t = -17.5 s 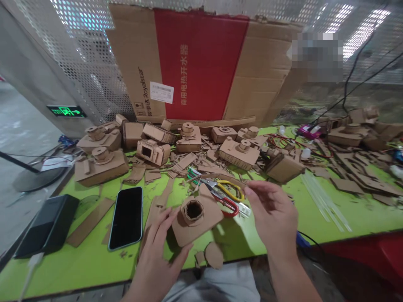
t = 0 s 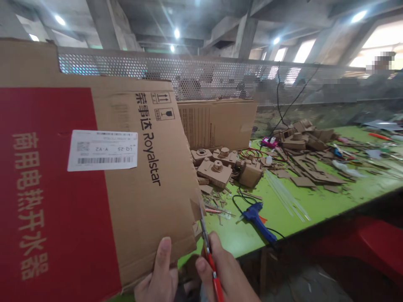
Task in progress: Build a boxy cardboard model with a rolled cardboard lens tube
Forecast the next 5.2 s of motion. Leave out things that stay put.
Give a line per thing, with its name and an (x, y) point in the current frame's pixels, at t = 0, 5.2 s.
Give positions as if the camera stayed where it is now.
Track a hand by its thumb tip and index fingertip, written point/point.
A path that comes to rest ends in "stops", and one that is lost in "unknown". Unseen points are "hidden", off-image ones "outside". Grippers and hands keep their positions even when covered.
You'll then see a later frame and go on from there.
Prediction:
scissors with red and yellow handles: (208, 247) (202, 219)
right hand: (196, 259)/(198, 253) (193, 219)/(185, 225)

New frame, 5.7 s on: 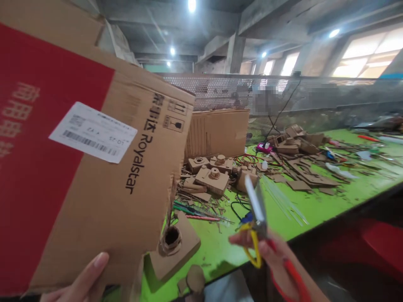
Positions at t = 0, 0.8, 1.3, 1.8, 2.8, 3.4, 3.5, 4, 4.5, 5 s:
large cardboard sheet with red band: hidden (146, 138) (176, 134) (165, 137) (143, 133) (140, 132) (139, 131) (139, 133) (139, 133) (134, 132)
scissors with red and yellow handles: (261, 231) (247, 204) (238, 224) (224, 234) hidden (196, 283) (194, 282) (187, 283) (186, 279) (183, 278)
right hand: (260, 239)/(244, 240) (220, 212)/(214, 196) (210, 217)/(213, 198) (191, 224)/(201, 208) unknown

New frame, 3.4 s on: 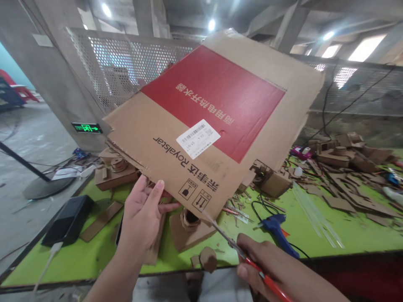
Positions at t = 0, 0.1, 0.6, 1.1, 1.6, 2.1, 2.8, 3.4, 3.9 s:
large cardboard sheet with red band: (214, 120) (214, 119) (212, 120) (210, 120) (209, 119) (206, 118) (207, 117) (205, 118) (205, 120)
scissors with red and yellow handles: (242, 254) (241, 253) (237, 252) (234, 249) (230, 248) (225, 241) (221, 238) (217, 233) (210, 227)
left hand: (166, 180)/(160, 170) (166, 180)/(161, 170) (191, 210)/(178, 191) (190, 209)/(176, 190) (182, 199)/(183, 214) (182, 199)/(181, 217) (184, 200)/(181, 219) (186, 203)/(184, 222) (181, 197)/(179, 219)
right hand: (239, 272)/(240, 264) (236, 268)/(241, 266) (226, 261)/(239, 268) (222, 257)/(242, 266) (220, 262)/(237, 265) (213, 250)/(230, 257) (208, 247)/(223, 254) (200, 237)/(214, 246) (197, 244)/(197, 234)

